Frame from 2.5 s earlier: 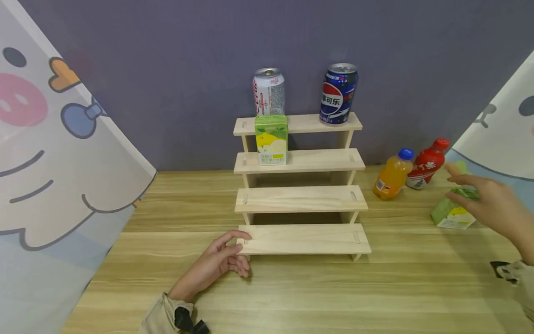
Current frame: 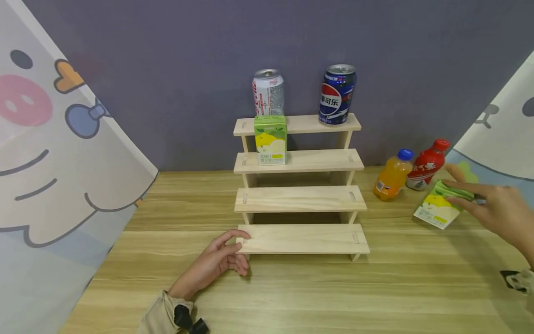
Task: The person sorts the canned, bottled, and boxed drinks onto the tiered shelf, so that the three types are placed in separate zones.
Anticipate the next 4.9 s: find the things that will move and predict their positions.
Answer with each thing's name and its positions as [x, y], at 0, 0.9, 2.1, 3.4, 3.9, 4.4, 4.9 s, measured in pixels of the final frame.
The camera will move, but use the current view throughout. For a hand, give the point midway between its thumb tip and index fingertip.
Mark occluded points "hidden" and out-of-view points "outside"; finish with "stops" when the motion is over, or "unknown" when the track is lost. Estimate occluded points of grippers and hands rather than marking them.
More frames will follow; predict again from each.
green and yellow juice carton: [442, 205] [429, 195] [397, 158] [340, 139] stops
right hand: [458, 194] [444, 187] [411, 148] [347, 127] [344, 124] [348, 124] [352, 126]

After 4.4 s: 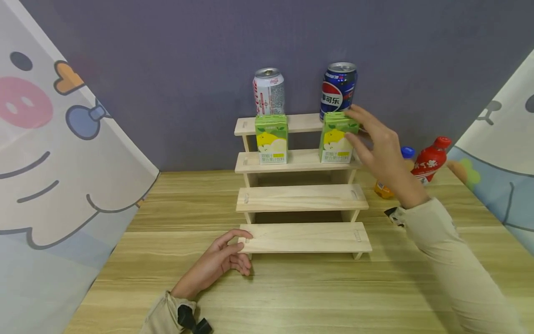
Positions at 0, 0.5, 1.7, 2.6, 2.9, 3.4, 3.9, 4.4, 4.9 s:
orange soda bottle with blue cap: [386, 186] [386, 186] [386, 186] [384, 174] [386, 174] [388, 175] [388, 173] [386, 171] [383, 165]
right hand: [350, 122] [353, 124] [395, 150] [404, 159] [406, 160] [406, 160] [406, 160] [405, 159] [406, 151]

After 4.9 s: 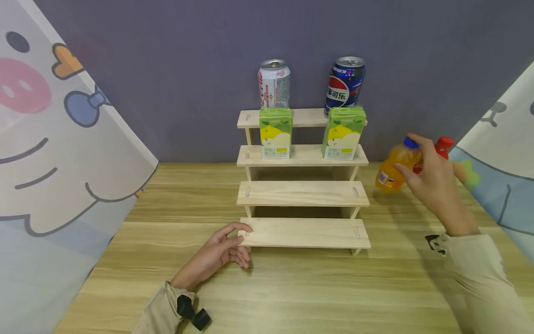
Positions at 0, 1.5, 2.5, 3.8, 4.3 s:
orange soda bottle with blue cap: [397, 166] [391, 172] [306, 168] [270, 169] [270, 170]
right hand: [410, 151] [401, 158] [305, 156] [263, 155] [271, 158]

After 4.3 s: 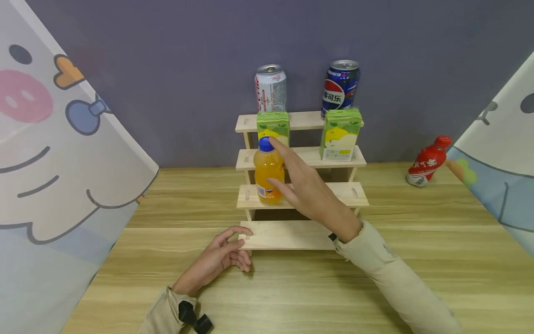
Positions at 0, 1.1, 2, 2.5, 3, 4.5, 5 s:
red drink bottle: [428, 162] [428, 162] [428, 162] [428, 162] [428, 162] [421, 165] [416, 155]
right hand: [268, 161] [313, 177] [397, 133] [432, 125] [449, 133] [436, 149] [428, 139]

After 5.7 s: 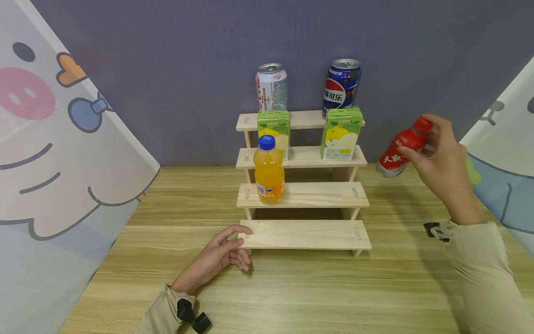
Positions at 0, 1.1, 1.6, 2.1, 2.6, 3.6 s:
red drink bottle: [404, 148] hidden [368, 159] [353, 168] [348, 164] [367, 163]
right hand: [419, 131] [414, 133] [383, 148] [359, 157] [353, 156] [358, 155]

